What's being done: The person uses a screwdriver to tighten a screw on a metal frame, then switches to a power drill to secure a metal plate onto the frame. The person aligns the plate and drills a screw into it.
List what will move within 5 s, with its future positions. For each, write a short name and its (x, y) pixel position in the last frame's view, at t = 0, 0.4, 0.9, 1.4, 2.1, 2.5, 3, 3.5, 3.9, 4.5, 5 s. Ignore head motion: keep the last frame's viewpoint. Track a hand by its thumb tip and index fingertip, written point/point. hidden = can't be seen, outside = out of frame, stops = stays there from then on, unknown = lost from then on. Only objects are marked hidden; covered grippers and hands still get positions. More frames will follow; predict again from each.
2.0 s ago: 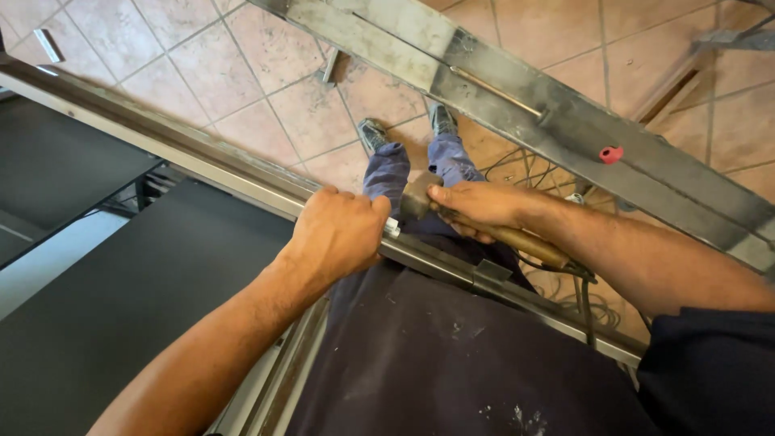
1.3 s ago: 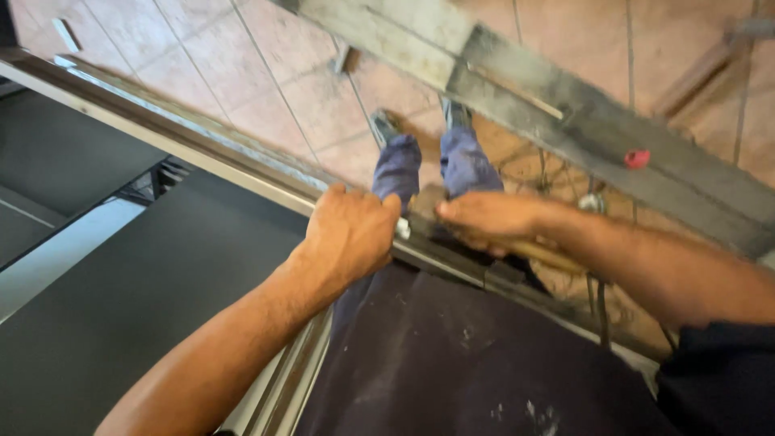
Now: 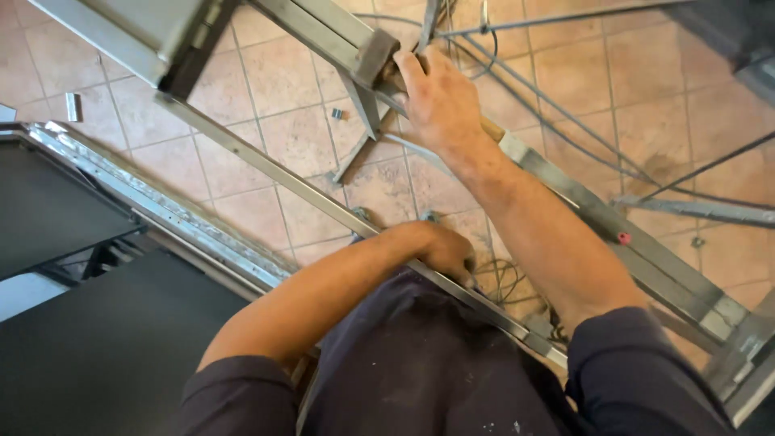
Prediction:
wooden-handled hammer: (430, 91) (466, 130) stops
black and red screwdriver: (587, 208) (587, 208) (585, 216) (533, 233) (527, 233) (521, 234) (516, 232) (513, 230) (519, 231) (589, 311) (545, 329)
left hand: (467, 287)/(465, 280) (458, 282)/(450, 278) (467, 279)/(443, 269) (447, 281)/(447, 277) (451, 291)/(453, 277) (447, 290)/(452, 279) (449, 290)/(453, 279) (450, 291)/(455, 277) (458, 290)/(459, 280) (459, 284)/(449, 286) (453, 279)/(443, 277)
right hand: (404, 100)/(405, 59) (565, 221)/(578, 167) (616, 238)/(620, 229) (562, 233)/(534, 221) (552, 232)/(526, 223) (553, 234)/(522, 223) (533, 236)/(511, 223) (535, 238)/(520, 215) (536, 245)/(521, 236) (607, 329)/(593, 310) (542, 348)/(553, 331)

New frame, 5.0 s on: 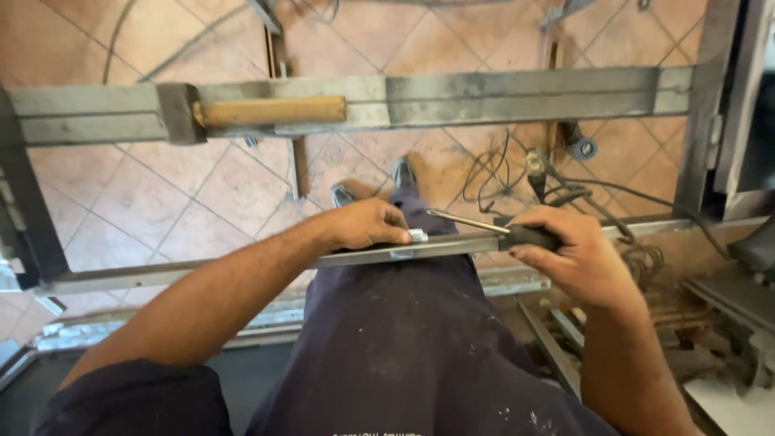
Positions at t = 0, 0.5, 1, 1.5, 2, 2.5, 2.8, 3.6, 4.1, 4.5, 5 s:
wooden-handled hammer: (254, 113) (254, 113) (253, 112) outside outside hidden hidden hidden hidden hidden hidden
black and red screwdriver: (506, 231) (381, 147) (44, 216) outside hidden hidden hidden hidden hidden hidden hidden
power cord with white plug: (536, 176) (536, 176) (536, 176) (536, 176) (536, 176) (536, 176) (536, 176) (536, 164) (727, 197) outside outside
left hand: (409, 239)/(403, 242) (386, 206)/(393, 194) (48, 232)/(65, 222) outside outside (347, 345)/(348, 334) (540, 292)/(539, 281) (588, 191)/(586, 150) outside outside outside
right hand: (513, 252)/(514, 229) (395, 177)/(387, 132) (270, 135)/(252, 100) (3, 215)/outside (87, 275)/(46, 218) (448, 313)/(453, 288) (744, 297)/(749, 290) (767, 225)/(745, 222) outside outside outside

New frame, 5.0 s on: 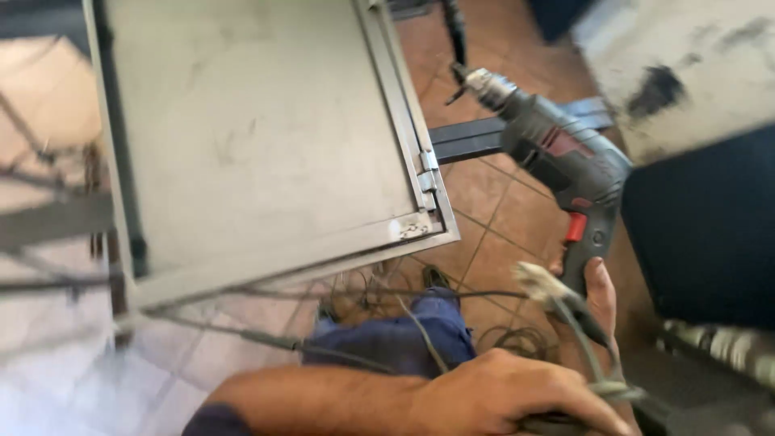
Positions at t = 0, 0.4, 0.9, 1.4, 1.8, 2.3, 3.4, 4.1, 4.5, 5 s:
gray and red power drill: (569, 157) (562, 116) (502, 128) (542, 180) (603, 106) (656, 69) (575, 102) (551, 107) stops
power cord with white plug: (563, 305) (616, 183) (319, 418) (476, 332) (546, 101) (514, 13) (567, 176) stops
hinged metal door panel: (260, 127) (260, 127) (260, 127) (260, 127) (260, 127) (260, 127) (260, 127) (260, 127) (264, 141) (192, 94)
left hand: outside/(618, 416) (643, 227)/(636, 211) (358, 428)/(322, 409) (485, 414)/(479, 353) (528, 105)/(526, 83) (516, 7)/(491, 7) (561, 131)/(557, 67) (401, 264)/(375, 229) (370, 255)/(356, 234) (269, 273)/(223, 209)
right hand: (595, 270)/(549, 287) (668, 239)/(624, 247) (606, 224)/(554, 213) (622, 284)/(572, 269) (654, 187)/(621, 173) (701, 147)/(672, 140) (648, 134)/(640, 119) (477, 259)/(463, 252) (386, 301)/(386, 292) (281, 333)/(271, 223)

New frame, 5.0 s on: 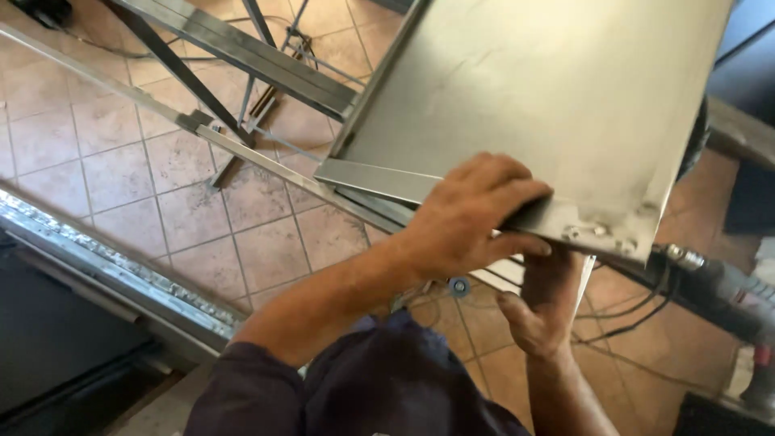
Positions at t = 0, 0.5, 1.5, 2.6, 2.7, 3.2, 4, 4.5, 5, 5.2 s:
hinged metal door panel: (533, 103) outside outside (210, 19) (206, 13) outside outside outside (166, 1) (165, 1)
left hand: (544, 255)/(545, 194) (235, 99)/(210, 5) (104, 113)/(123, 119) (148, 135)/(171, 124) (144, 131)/(171, 120) (130, 120)/(155, 110) (124, 116)/(146, 112) (115, 99)/(144, 106) (111, 94)/(132, 100) (111, 95)/(138, 102)
right hand: (507, 297)/(546, 223) (408, 62)/(390, 45) (99, 81)/(117, 56) (149, 124)/(172, 100) (142, 118)/(169, 96) (125, 94)/(145, 72) (126, 92)/(150, 79) (95, 93)/(102, 66) (97, 104)/(102, 71) (93, 105)/(100, 73)

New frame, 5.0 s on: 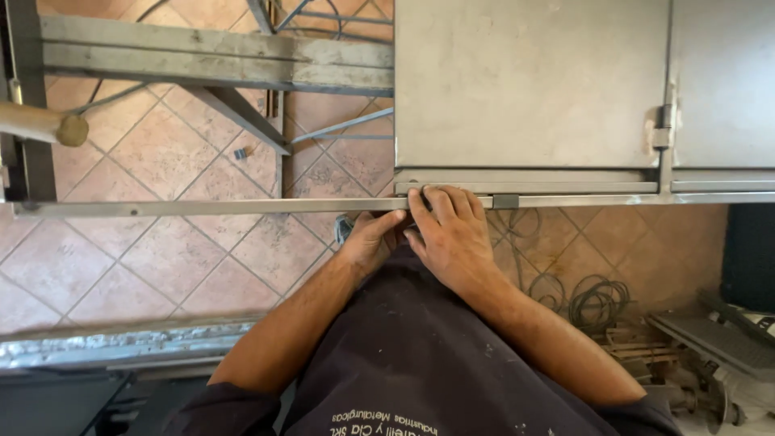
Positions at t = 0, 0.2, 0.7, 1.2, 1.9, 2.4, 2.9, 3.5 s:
hinged metal door panel: (530, 73) (528, 72) (527, 69) (528, 59) (532, 59) outside outside outside
left hand: (411, 210)/(409, 198) (409, 209)/(406, 195) (415, 211)/(413, 199) (413, 212)/(412, 203) (485, 243)/(495, 230) (532, 257)/(535, 264) (714, 264)/(708, 258) outside
right hand: (411, 230)/(413, 192) (410, 233)/(412, 196) (411, 233)/(415, 192) (408, 236)/(411, 191) (495, 209)/(506, 181) (476, 206)/(466, 177) outside outside

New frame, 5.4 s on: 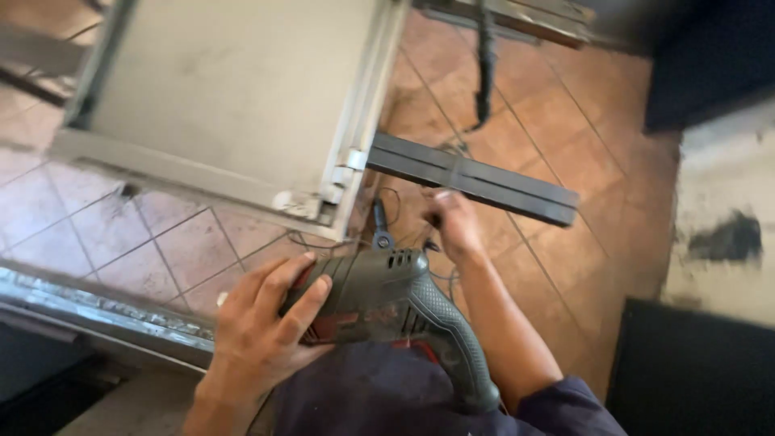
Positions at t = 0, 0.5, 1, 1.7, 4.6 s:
gray and red power drill: (369, 303) (120, 336) outside outside hidden
power cord with white plug: (442, 200) (278, 163) outside (28, 80) outside
left hand: (341, 333)/(324, 288) (74, 382)/(1, 341) outside outside outside

